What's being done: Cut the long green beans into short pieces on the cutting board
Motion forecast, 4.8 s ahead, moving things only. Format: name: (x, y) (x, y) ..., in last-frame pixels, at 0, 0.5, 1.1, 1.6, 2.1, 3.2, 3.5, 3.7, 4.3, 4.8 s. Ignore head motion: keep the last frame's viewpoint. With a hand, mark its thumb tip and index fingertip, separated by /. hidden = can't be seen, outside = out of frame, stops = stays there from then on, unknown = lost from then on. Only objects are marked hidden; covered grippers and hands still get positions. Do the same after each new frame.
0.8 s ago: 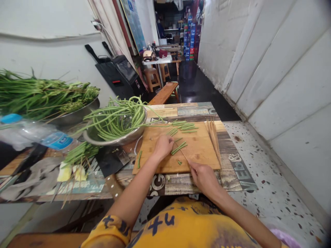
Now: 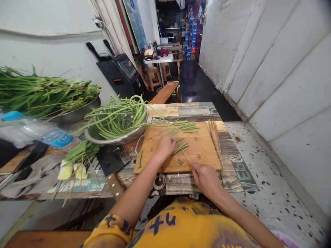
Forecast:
right hand: (194, 168)/(189, 162) (194, 168)/(188, 163) (194, 169)/(188, 163) (193, 167)/(187, 162) (190, 162)/(187, 158) (193, 164)/(187, 158) stops

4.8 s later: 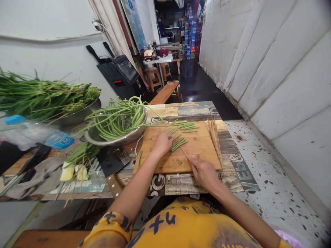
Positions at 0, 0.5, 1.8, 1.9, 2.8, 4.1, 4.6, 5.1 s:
short green bean piece: hidden hidden hidden hidden hidden (172, 130) (174, 136) (174, 137)
left hand: (172, 139)/(174, 142) (173, 140)/(174, 143) (172, 137)/(174, 138) (172, 138)/(174, 138) (172, 138)/(174, 139) (169, 134)/(170, 135) (170, 137)/(172, 137) (170, 138)/(171, 139)

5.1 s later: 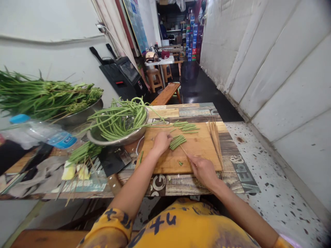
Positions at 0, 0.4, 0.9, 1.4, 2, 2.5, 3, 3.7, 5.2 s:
left hand: (171, 139)/(172, 139) (171, 140)/(173, 140) (171, 140)/(173, 140) (170, 140)/(173, 139) (177, 141)/(177, 139) (177, 141)/(177, 143) (177, 141)/(177, 142) (178, 145)/(180, 147) (174, 142)/(176, 143)

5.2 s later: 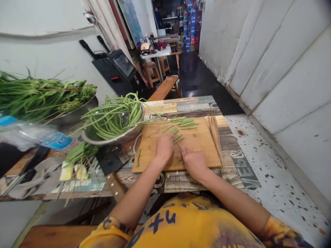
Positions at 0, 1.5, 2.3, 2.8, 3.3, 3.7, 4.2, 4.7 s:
left hand: (171, 138)/(174, 139) (169, 136)/(171, 136) (171, 137)/(174, 137) (168, 134)/(170, 134) (170, 135)/(171, 135) (170, 135)/(171, 134) stops

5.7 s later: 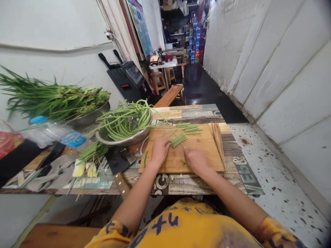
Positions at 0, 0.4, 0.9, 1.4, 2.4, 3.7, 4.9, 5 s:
short green bean piece: hidden hidden hidden (174, 132) (177, 137) stops
left hand: (170, 143)/(171, 141) (171, 145)/(173, 144) (172, 146)/(173, 144) (171, 134)/(172, 135) (173, 138)/(174, 139) stops
right hand: (187, 155)/(186, 148) (187, 156)/(186, 147) (188, 155)/(186, 147) (189, 154)/(187, 148) (193, 161)/(189, 154) stops

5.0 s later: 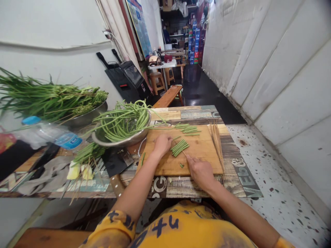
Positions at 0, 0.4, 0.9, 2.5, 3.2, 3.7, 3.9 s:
bamboo skewer with green bean pieces: (182, 150) (182, 151) (181, 150) (192, 154) (185, 152) stops
left hand: (171, 140)/(173, 142) (172, 140)/(173, 142) (171, 140)/(173, 141) (178, 139)/(181, 141) (175, 141)/(176, 142) stops
right hand: (191, 165)/(187, 156) (191, 165)/(188, 156) (190, 164)/(187, 155) (203, 171)/(198, 161) (195, 168)/(190, 159) stops

